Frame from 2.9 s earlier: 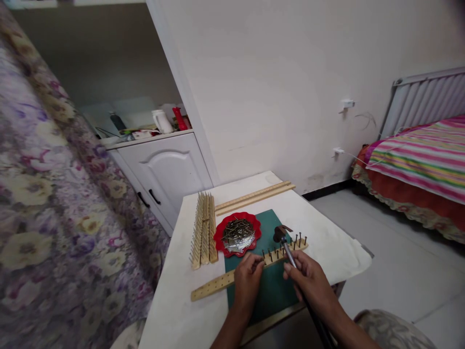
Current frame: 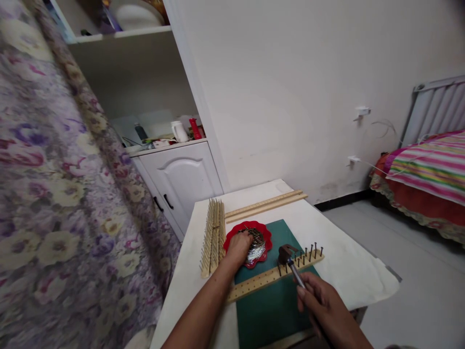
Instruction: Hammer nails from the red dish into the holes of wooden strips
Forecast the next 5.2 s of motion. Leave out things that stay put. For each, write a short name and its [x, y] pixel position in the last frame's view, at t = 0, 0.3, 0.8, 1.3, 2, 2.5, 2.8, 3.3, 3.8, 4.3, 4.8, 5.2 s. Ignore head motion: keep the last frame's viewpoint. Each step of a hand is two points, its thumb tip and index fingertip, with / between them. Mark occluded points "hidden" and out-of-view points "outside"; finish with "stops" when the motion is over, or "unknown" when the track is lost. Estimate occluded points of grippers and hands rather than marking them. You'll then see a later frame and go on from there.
claw hammer with black grip: [302, 285] [303, 284] [302, 282] [301, 283] [298, 275] [290, 278] [288, 287] [299, 275] [293, 284] [290, 284] [288, 284] [291, 281]
metal nail: hidden hidden hidden hidden [248, 243] [275, 281] [275, 286] [270, 265] stops
left hand: [249, 241]/[252, 244] [245, 237]/[248, 237] [246, 237]/[248, 240] [249, 240]/[251, 244] [250, 238]/[249, 239] [278, 283]/[276, 283] [276, 292]/[279, 297] [270, 265]/[272, 265] [271, 266]/[274, 267] [270, 267]/[274, 270] [270, 269]/[273, 273] [240, 245]/[244, 246]
right hand: [295, 284]/[293, 287] [296, 281]/[295, 284] [295, 282]/[293, 283] [294, 279]/[294, 284] [286, 271]/[288, 269] [278, 271]/[282, 267] [276, 285]/[279, 277] [289, 270]/[291, 267] [285, 276]/[281, 276] [282, 280]/[277, 277] [281, 282]/[277, 281] [284, 277]/[283, 280]

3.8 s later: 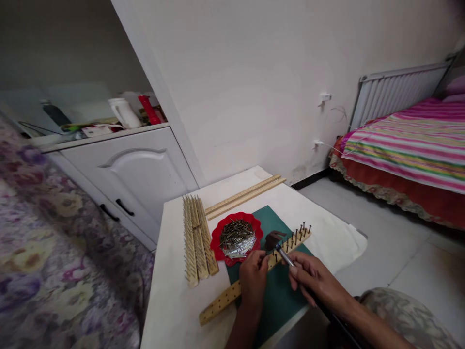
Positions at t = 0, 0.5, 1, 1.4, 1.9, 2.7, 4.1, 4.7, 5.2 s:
claw hammer with black grip: [296, 271] [293, 272] [291, 273] [294, 269] [298, 267] [298, 273] [300, 279] [296, 283] [295, 274]
metal nail: hidden hidden hidden hidden hidden [283, 281] [272, 264] stops
left hand: [266, 257]/[269, 258] [266, 258]/[269, 260] [266, 260]/[269, 263] [231, 244]/[234, 243] [226, 235]/[228, 236] [279, 281]/[280, 282] [268, 265]/[270, 269] [266, 267]/[270, 271] [226, 238]/[229, 238]
right hand: [288, 266]/[283, 266] [286, 271]/[279, 269] [284, 273]/[279, 272] [288, 268]/[286, 269] [291, 266]/[288, 266] [288, 272]/[286, 267] [292, 280]/[290, 280] [292, 286]/[295, 293] [290, 277]/[288, 280]

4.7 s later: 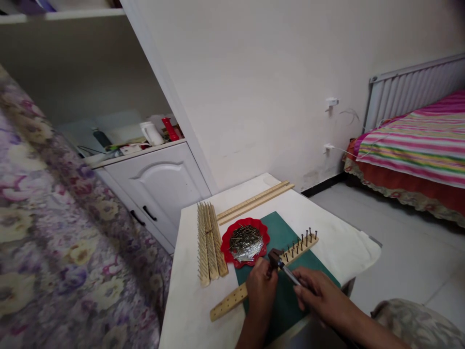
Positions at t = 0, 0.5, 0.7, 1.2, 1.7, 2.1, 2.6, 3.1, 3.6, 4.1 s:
claw hammer with black grip: [298, 284] [297, 276] [297, 275] [298, 274] [298, 274] [298, 274] [298, 274] [302, 273] [298, 279] [300, 274]
metal nail: hidden hidden hidden hidden hidden hidden hidden [272, 276] [279, 280] [264, 270]
left hand: [272, 270]/[276, 273] [235, 241]/[238, 241] [231, 236]/[234, 238] [233, 235]/[236, 237] [235, 245]/[239, 244] [238, 248]/[239, 247] [234, 243]/[236, 243] [269, 276]/[270, 278] [276, 277]/[273, 277] [263, 268]/[261, 268]
right hand: [294, 287]/[296, 293] [291, 278]/[290, 282] [291, 279]/[290, 282] [291, 275]/[294, 281] [291, 276]/[292, 281] [291, 276]/[292, 281] [291, 276]/[293, 280] [287, 270]/[288, 268] [284, 282]/[284, 273] [287, 270]/[287, 269]

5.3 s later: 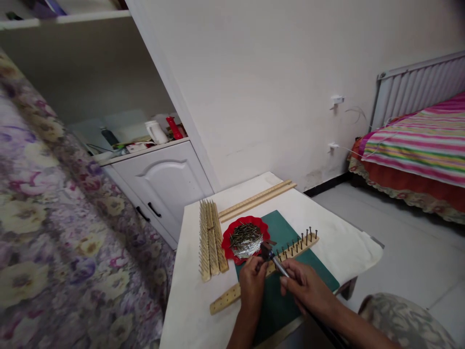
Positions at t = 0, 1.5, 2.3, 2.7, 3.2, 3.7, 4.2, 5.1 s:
claw hammer with black grip: [288, 278] [294, 271] [295, 277] [294, 284] [302, 276] [300, 278] [295, 286] [299, 279]
metal nail: hidden hidden [276, 282] [278, 289] [266, 270] stops
left hand: [266, 263]/[267, 269] [245, 233]/[248, 238] [273, 284]/[280, 287] [270, 280]/[271, 283] [265, 271]/[267, 273] [268, 270]/[270, 272] [271, 269]/[272, 276] [267, 275]/[269, 276]
right hand: [281, 280]/[279, 279] [285, 271]/[287, 273] [283, 275]/[283, 272] [282, 280]/[281, 273] [290, 271]/[289, 268] [289, 274]/[288, 271] [288, 288]/[285, 286] [289, 280]/[290, 280]

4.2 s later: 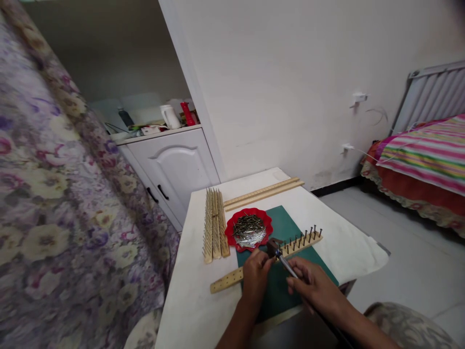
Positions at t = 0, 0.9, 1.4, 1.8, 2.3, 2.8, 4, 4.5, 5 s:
claw hammer with black grip: [295, 277] [299, 271] [294, 266] [296, 266] [296, 268] [296, 272] [293, 273] [279, 273] [289, 267]
metal nail: hidden hidden hidden hidden [279, 264] [280, 278] [262, 256] stops
right hand: [287, 278]/[285, 276] [289, 270]/[290, 270] [285, 266]/[288, 268] [286, 266]/[289, 267] [284, 266]/[284, 262] [283, 273]/[286, 267] [282, 270]/[284, 270] [272, 272]/[270, 273] [281, 264]/[279, 264]

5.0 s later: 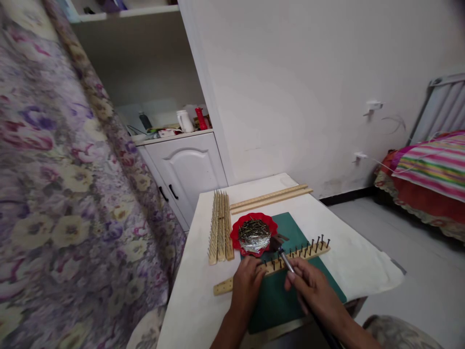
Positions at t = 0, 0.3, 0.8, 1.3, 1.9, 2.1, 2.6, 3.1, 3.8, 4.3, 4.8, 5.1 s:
claw hammer with black grip: [294, 274] [309, 271] [304, 270] [301, 269] [303, 268] [304, 267] [310, 274] [310, 275] [299, 285] [292, 285] [301, 277] [300, 276]
left hand: [263, 271]/[265, 266] [258, 279]/[262, 270] [261, 274]/[266, 267] [247, 221]/[249, 221] [248, 221]/[250, 222] [249, 221]/[251, 222] [263, 261]/[262, 261] [270, 264]/[271, 266] [272, 266]/[274, 268] [271, 268]/[274, 271] [254, 246]/[258, 245] [250, 227]/[254, 226]
right hand: [286, 271]/[284, 270] [302, 266]/[300, 267] [297, 267]/[295, 269] [294, 266]/[294, 270] [296, 265]/[295, 268] [297, 265]/[297, 268] [301, 268]/[301, 271] [301, 268]/[300, 270] [292, 283]/[287, 281] [287, 285]/[283, 286] [294, 274]/[293, 278] [293, 275]/[291, 278]

